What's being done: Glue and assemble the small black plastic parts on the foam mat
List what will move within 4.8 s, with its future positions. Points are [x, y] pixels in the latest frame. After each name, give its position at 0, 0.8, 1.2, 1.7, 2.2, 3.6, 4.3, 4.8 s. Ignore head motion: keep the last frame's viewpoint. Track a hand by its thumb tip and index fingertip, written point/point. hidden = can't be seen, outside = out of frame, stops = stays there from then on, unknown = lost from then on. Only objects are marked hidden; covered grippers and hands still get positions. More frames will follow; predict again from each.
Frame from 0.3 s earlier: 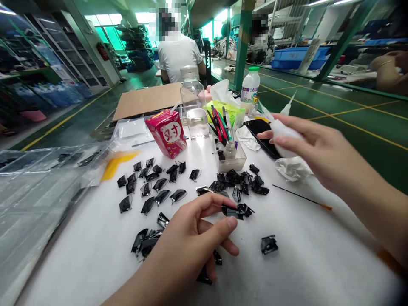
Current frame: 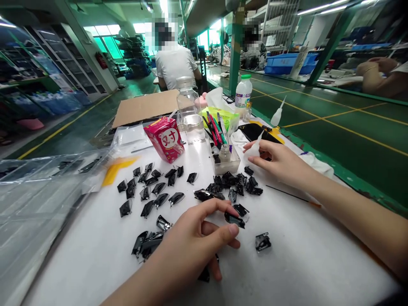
white glue squeeze bottle: [254, 150] [245, 157] stops
black plastic shell part: [235, 220] [221, 215] [218, 214] [224, 216] [220, 211] stops
thin metal applicator rod: [224, 142] [224, 142] [224, 142] [233, 140] [249, 168] [245, 174] stops
left hand: [240, 223]/[236, 220] [229, 220]/[226, 210] [228, 223]/[224, 211] [234, 225]/[228, 215] [230, 218]/[224, 209] [232, 220]/[224, 212] [230, 222]/[225, 213] [232, 219]/[225, 212]
right hand: [247, 158]/[243, 152] [247, 145]/[251, 136] [234, 125]/[244, 129] [250, 126]/[262, 131] [261, 139]/[274, 154] [254, 145]/[267, 159] [255, 145]/[267, 158] [258, 145]/[268, 158]

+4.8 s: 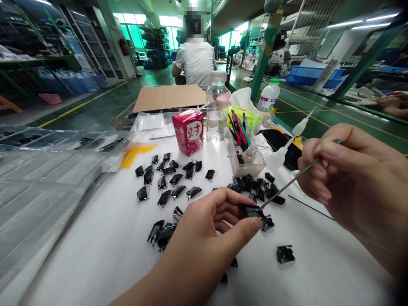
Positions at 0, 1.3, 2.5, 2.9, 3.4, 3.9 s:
black plastic shell part: [252, 212] [252, 211] [251, 213] [247, 209] [244, 204] [246, 205]
thin metal applicator rod: [298, 176] [296, 177] [300, 134] [264, 140] [251, 144] [251, 144]
left hand: [267, 221]/[255, 213] [266, 224]/[254, 211] [265, 223]/[257, 213] [260, 220]/[254, 207] [258, 214]/[251, 201] [260, 215]/[253, 203]
right hand: [309, 148]/[323, 163] [309, 151]/[325, 167] [321, 129]/[339, 135] [274, 140]/[279, 132] [275, 218]/[263, 214] [272, 225]/[263, 225]

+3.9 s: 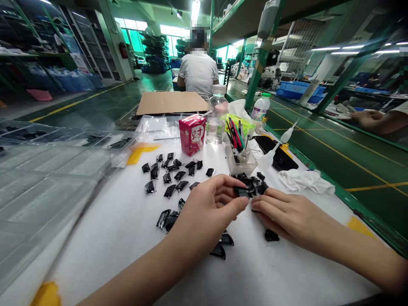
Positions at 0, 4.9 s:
black plastic shell part: [242, 192] [260, 200]
left hand: [252, 198]/[247, 191] [249, 202]/[256, 202]

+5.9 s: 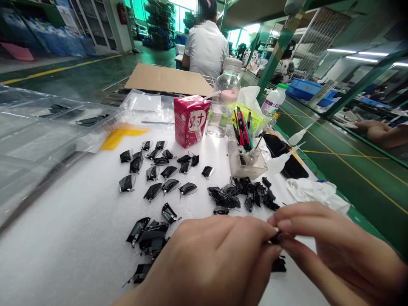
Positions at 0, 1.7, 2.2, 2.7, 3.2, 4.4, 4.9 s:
black plastic shell part: [277, 237] hidden [246, 233] [247, 230] [232, 202] [255, 234] [253, 239]

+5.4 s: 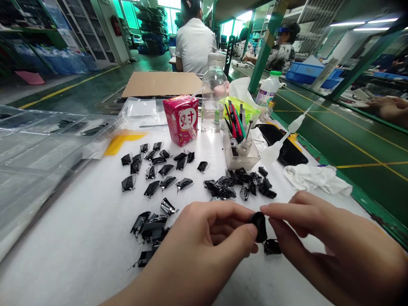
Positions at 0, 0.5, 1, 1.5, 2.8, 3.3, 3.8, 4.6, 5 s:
black plastic shell part: [258, 226] [255, 228] [192, 176] [189, 195] [182, 202] stops
clear plastic bag with white label: [144, 112] [144, 112] [144, 112] [144, 112] hidden [154, 104] [100, 38] outside outside
thin flat dark strip: [154, 125] [154, 125] [154, 125] [154, 125] [154, 125] [149, 125] [102, 79] [36, 83] [32, 87]
left hand: [256, 228]/[277, 232] [256, 230]/[270, 240] [190, 178]/[193, 184] [186, 189]/[195, 194] unknown
right hand: [271, 227]/[257, 212] [286, 204]/[273, 197] unknown

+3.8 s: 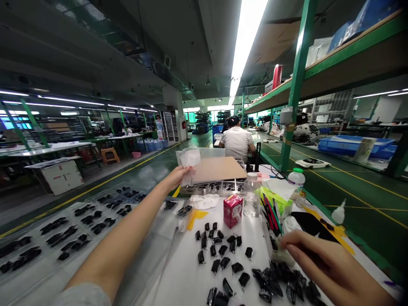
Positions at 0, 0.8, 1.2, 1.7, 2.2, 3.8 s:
clear plastic bag with white label: [204, 167] [203, 184] [206, 185] [206, 189] [223, 235] [214, 243]
thin flat dark strip: [205, 189] [216, 219] [218, 223] [215, 227] [240, 248] [249, 265]
left hand: [193, 165]/[195, 165] [184, 179]/[187, 181] [187, 181]/[189, 183] [187, 183]/[189, 185] [208, 237]/[212, 238] [227, 304]/[219, 287]

